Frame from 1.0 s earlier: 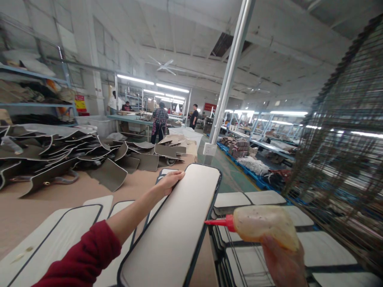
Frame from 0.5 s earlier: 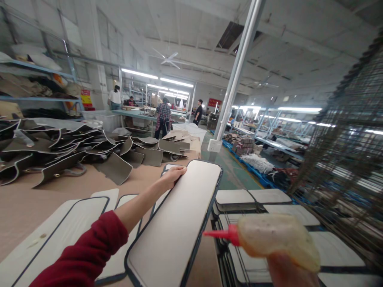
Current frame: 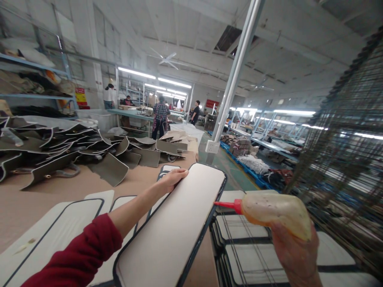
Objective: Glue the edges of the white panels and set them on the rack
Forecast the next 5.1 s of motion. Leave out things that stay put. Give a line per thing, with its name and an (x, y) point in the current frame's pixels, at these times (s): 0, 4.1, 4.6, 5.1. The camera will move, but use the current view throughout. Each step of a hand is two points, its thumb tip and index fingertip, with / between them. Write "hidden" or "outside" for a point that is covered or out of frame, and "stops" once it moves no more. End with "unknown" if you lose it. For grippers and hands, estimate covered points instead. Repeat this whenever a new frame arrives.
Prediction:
glue squeeze bottle with red nozzle: (271, 211) hidden (290, 221) (282, 216)
white panel with dark border: (175, 226) (194, 211) (173, 219) (171, 226)
left hand: (196, 173)/(189, 176) (202, 196)/(201, 196) (189, 201)/(194, 193) (185, 192)/(189, 182)

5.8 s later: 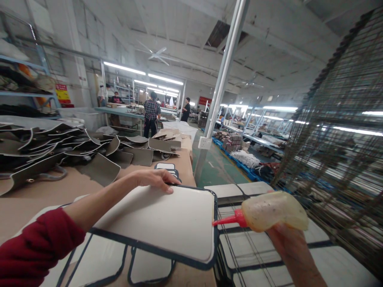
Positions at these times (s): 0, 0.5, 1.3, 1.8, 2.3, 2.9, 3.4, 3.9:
glue squeeze bottle with red nozzle: (271, 213) (273, 217) (277, 223) (275, 224) (273, 227) (262, 223) (259, 223) hidden
white panel with dark border: (160, 219) (160, 220) (154, 216) (152, 213) (153, 215) (158, 218) (163, 220) (164, 222)
left hand: (174, 196)/(181, 195) (172, 196)/(180, 194) (169, 194)/(176, 193) (167, 192)/(175, 191) (168, 190)/(176, 187) (173, 193)/(179, 190) stops
right hand: (272, 215)/(272, 194) (275, 221)/(277, 198) (275, 228)/(272, 213) (276, 227)/(270, 211) (272, 231)/(290, 216) (257, 224)/(269, 214) (253, 229)/(268, 217) unknown

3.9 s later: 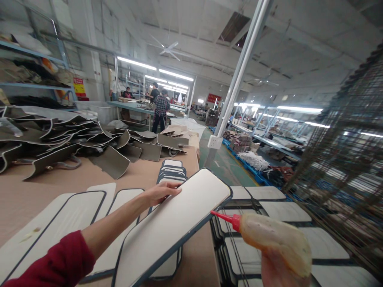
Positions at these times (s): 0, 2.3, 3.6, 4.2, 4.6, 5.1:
glue squeeze bottle with red nozzle: hidden (249, 236) (301, 216) (295, 221) (296, 225) (297, 232)
white panel with dark border: (172, 222) (184, 195) (156, 218) (151, 218) (150, 219) (155, 218)
left hand: (185, 195)/(189, 190) (191, 173)/(187, 171) (179, 193)/(185, 189) (172, 193)/(183, 190) (169, 191)/(180, 185) (173, 186)/(181, 181)

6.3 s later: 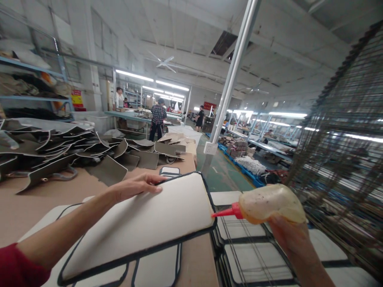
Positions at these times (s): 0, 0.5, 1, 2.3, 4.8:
glue squeeze bottle with red nozzle: (268, 205) (259, 218) hidden (270, 208) (228, 195)
white panel with dark border: (148, 222) (165, 222) (168, 220) (155, 220) (183, 212)
left hand: (165, 191)/(175, 185) (173, 193)/(179, 187) (174, 192)/(179, 187) (167, 188)/(175, 183) (185, 193)/(187, 187)
right hand: (267, 208)/(268, 189) (259, 219)/(270, 209) unknown

